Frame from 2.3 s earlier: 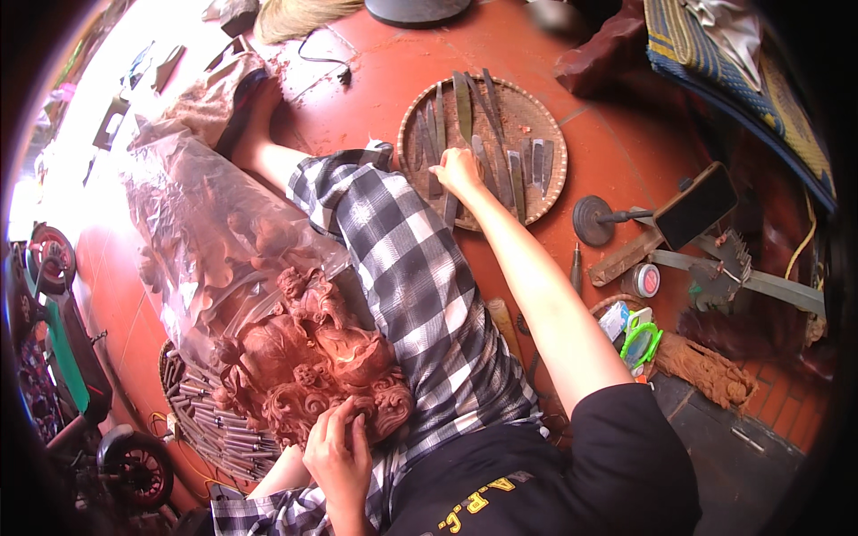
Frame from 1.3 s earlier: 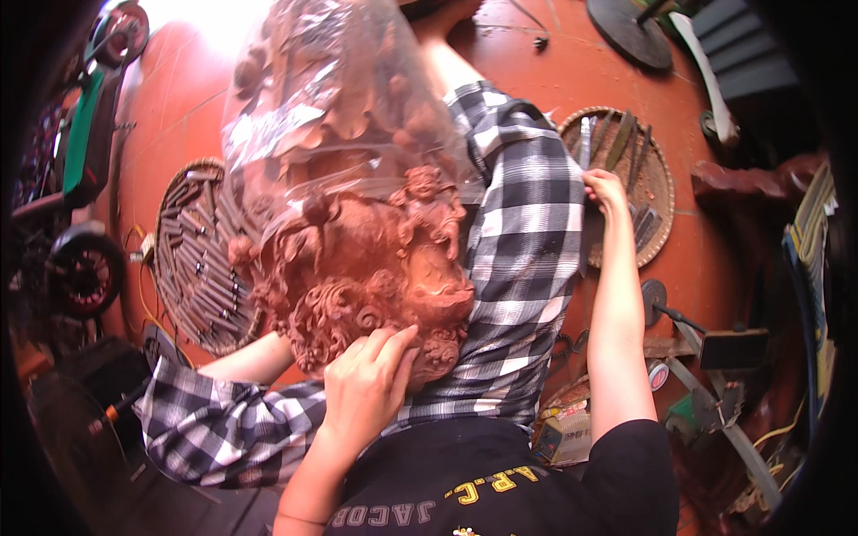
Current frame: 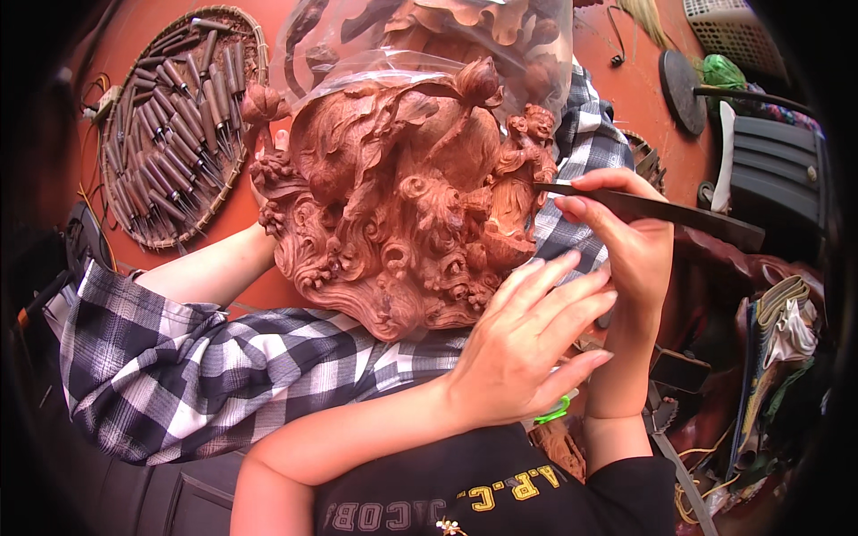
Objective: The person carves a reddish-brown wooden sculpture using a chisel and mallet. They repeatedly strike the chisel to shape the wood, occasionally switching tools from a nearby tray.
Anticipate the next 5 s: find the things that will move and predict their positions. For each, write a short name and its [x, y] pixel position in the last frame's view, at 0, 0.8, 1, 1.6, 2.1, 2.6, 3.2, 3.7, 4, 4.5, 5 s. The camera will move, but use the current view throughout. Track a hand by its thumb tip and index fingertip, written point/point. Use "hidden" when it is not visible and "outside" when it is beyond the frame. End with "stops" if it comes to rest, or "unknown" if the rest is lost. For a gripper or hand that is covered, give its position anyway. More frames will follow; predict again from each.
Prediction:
long tapered steel carving blade: [650, 210] [614, 127] [617, 119] [644, 160] [636, 230] [671, 211] [584, 155] [584, 155] hidden hidden hidden
flat steel scraper with rounded ends: [607, 209] [607, 209] [607, 209] [607, 209] [607, 209] [607, 209] [607, 209] [576, 219] [581, 224] [600, 245] [585, 255]
left hand: [599, 354]/[611, 290] [610, 298]/[567, 190] [616, 282]/[576, 172] [610, 305]/[589, 201] [591, 318]/[585, 227] [529, 305]/[545, 256] [493, 286]/[513, 257] [500, 290]/[520, 265] [517, 296]/[537, 271] [545, 323]/[569, 307] [558, 338]/[579, 282]
right hand: [571, 204]/[573, 181] [532, 173]/[537, 162] [540, 163]/[541, 153] [548, 176]/[552, 169] [557, 219]/[559, 211] [639, 215]/[638, 212] [560, 170]/[557, 182] [567, 201]/[569, 210] [575, 203]/[574, 216] [611, 248]/[594, 223] [548, 243]/[556, 227]

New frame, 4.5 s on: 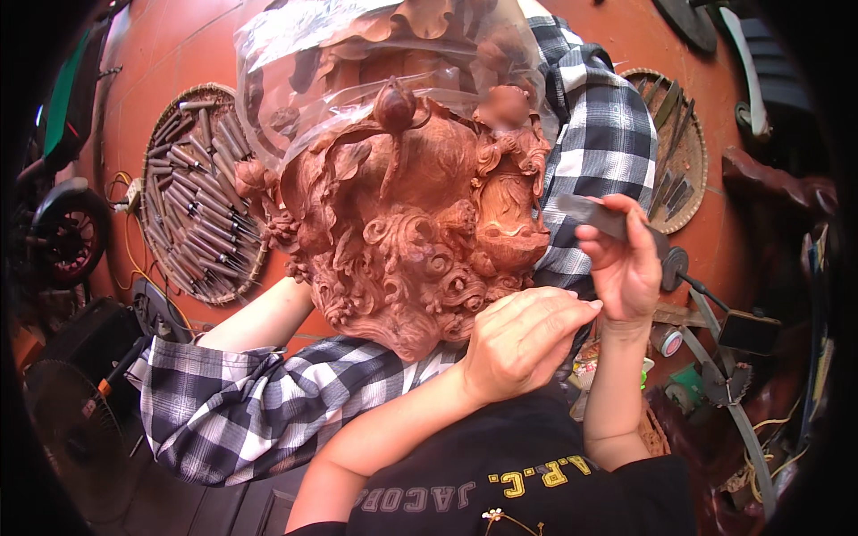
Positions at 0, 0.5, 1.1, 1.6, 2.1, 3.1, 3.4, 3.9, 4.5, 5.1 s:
flat steel scraper with rounded ends: [610, 222] [597, 242] [544, 194] [532, 190] [536, 176] [530, 173] [529, 171] [542, 164] [547, 178] [586, 246]
left hand: [569, 317]/[587, 299] [580, 334]/[585, 275] [578, 344]/[540, 245] [564, 387]/[593, 378] [565, 354]/[591, 344] [557, 345]/[574, 331] [555, 341]/[570, 329] [556, 332]/[571, 325] stops
right hand: [633, 218]/[608, 192] [556, 231]/[561, 211] [497, 204]/[506, 202] [497, 207]/[502, 204] [504, 199]/[507, 197] [504, 196]/[511, 192] [502, 196]/[510, 193] [503, 188]/[510, 183] [507, 198]/[513, 194] [535, 214]/[547, 216]

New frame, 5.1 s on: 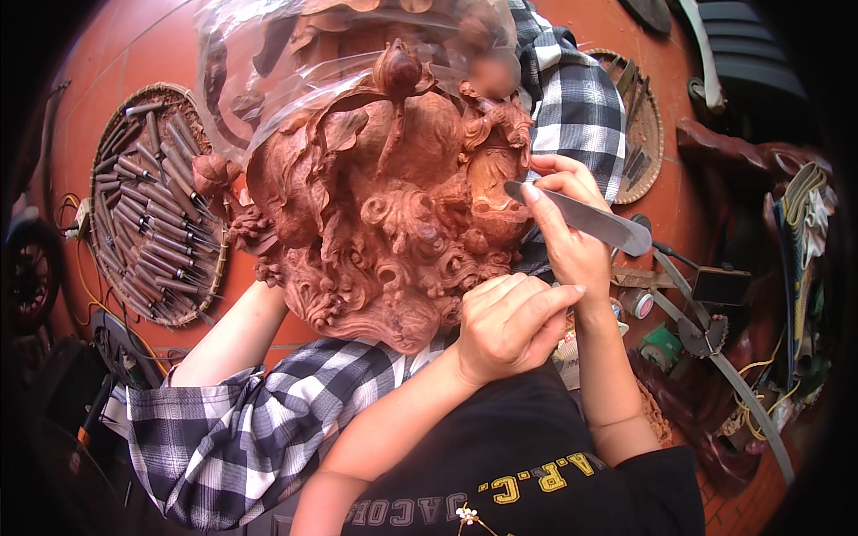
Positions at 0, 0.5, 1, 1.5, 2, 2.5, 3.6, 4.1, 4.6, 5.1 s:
flat steel scraper with rounded ends: [579, 216] [572, 203] [565, 221] [559, 219] [553, 219] [554, 220] [556, 217] [591, 225] [588, 224] [551, 183]
left hand: [556, 296]/[578, 288] [556, 290]/[578, 280] [575, 294]/[561, 227] [580, 292]/[567, 227] [579, 291]/[562, 225] [578, 288]/[558, 220] [581, 286]/[558, 216] [553, 297]/[553, 273] [585, 310]/[579, 272] [546, 289]/[538, 284]
right hand: [526, 188]/[536, 189] [507, 191]/[515, 192] [508, 202]/[516, 193] [514, 207]/[513, 193] [509, 207]/[512, 192] [514, 203]/[509, 190] [508, 208]/[512, 197] [581, 259]/[591, 207] [534, 204]/[540, 190] [498, 176]/[510, 171]

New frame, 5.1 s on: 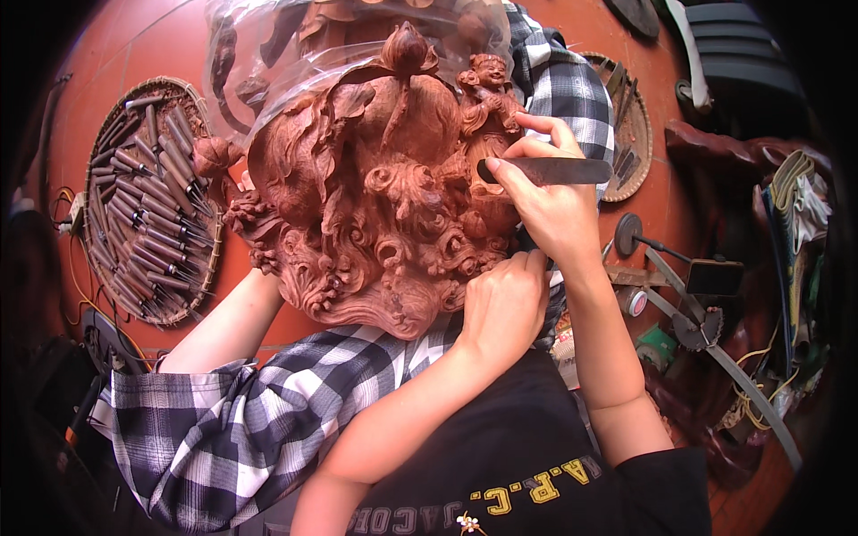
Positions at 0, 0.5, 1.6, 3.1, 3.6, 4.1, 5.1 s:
flat steel scraper with rounded ends: [546, 170] [536, 152] [552, 157] [558, 173] [536, 169] [554, 150] [567, 145]
left hand: [542, 279]/[535, 273] [536, 275]/[533, 273] [538, 270]/[533, 261] [536, 271]/[533, 265] [524, 264]/[518, 256] [503, 255]/[503, 250] [497, 268]/[501, 260]
right hand: [495, 164]/[506, 161] [493, 152]/[506, 144] [497, 163]/[510, 153] [499, 171]/[507, 170] [499, 160]/[511, 159] [546, 160]/[557, 168] [543, 98]/[556, 105]

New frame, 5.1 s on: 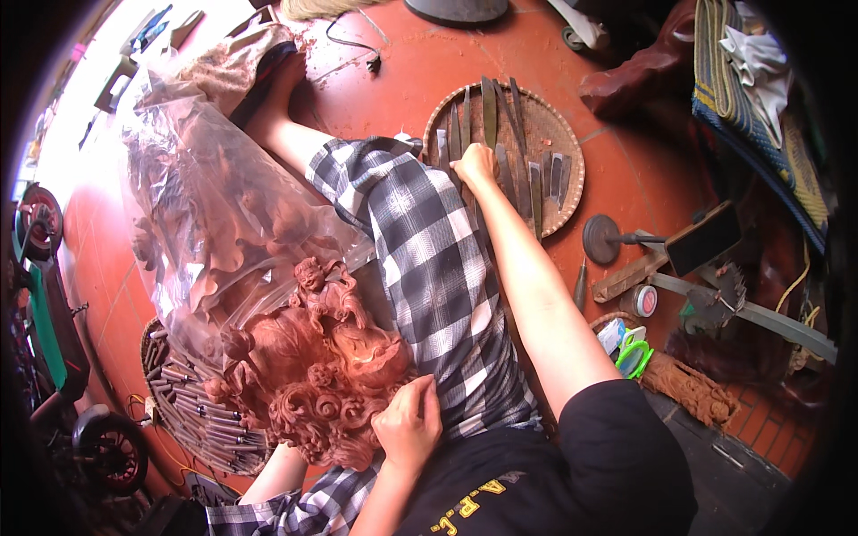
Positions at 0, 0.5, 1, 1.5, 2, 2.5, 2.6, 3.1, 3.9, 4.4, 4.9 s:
long tapered steel carving blade: [456, 145] [496, 165] [538, 272] [461, 341] [367, 339] [359, 261] [350, 265] [324, 279] [334, 282] [341, 280] [335, 284]
left hand: [430, 387]/[429, 380] [434, 384]/[433, 379] [457, 404]/[458, 390] [460, 397]/[462, 383] [457, 415]/[415, 383] [439, 363]/[338, 334] [441, 364]/[341, 334] [440, 385]/[334, 352] [442, 377]/[342, 337] [447, 376]/[349, 332] [445, 380]/[346, 338]
right hand: [449, 165]/[466, 160] [491, 164]/[495, 132] [631, 270]/[554, 219] [546, 255]/[480, 292] [373, 331]/[366, 310] [366, 304]/[360, 296] [362, 310]/[358, 301] [353, 324]/[355, 307] [358, 314]/[354, 305] stops

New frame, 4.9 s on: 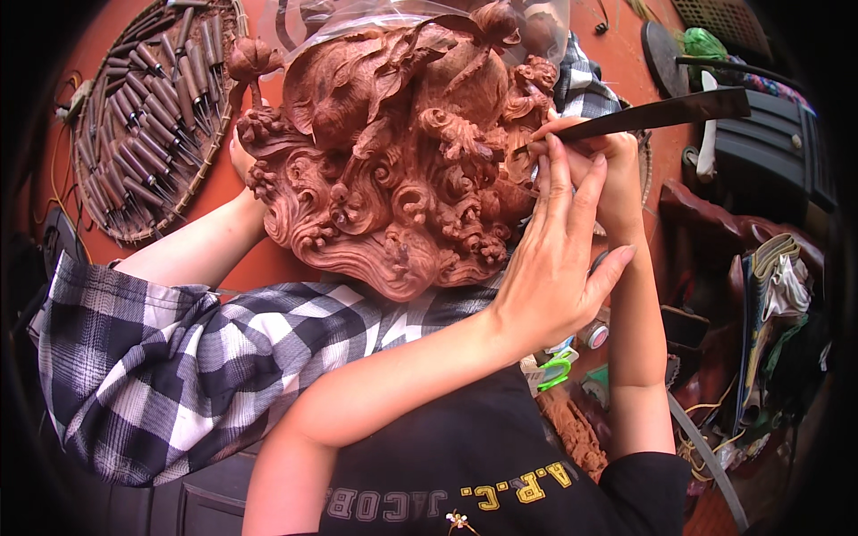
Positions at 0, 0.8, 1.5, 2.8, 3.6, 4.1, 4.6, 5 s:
long tapered steel carving blade: [633, 119] [631, 119] [629, 108] [608, 224] [658, 157] [648, 115] [617, 85] [646, 99]
left hand: [626, 256]/[592, 152] [623, 260]/[587, 154] [625, 255]/[589, 153] [537, 297]/[534, 270] [530, 296]/[531, 268] [526, 289]/[529, 263] stops
right hand: [545, 141]/[541, 131] [547, 143]/[542, 134] [542, 143]/[539, 134] [558, 190]/[565, 174] [550, 142]/[561, 137] [529, 142]/[546, 125] [530, 130]/[540, 113] [538, 127]/[550, 120]

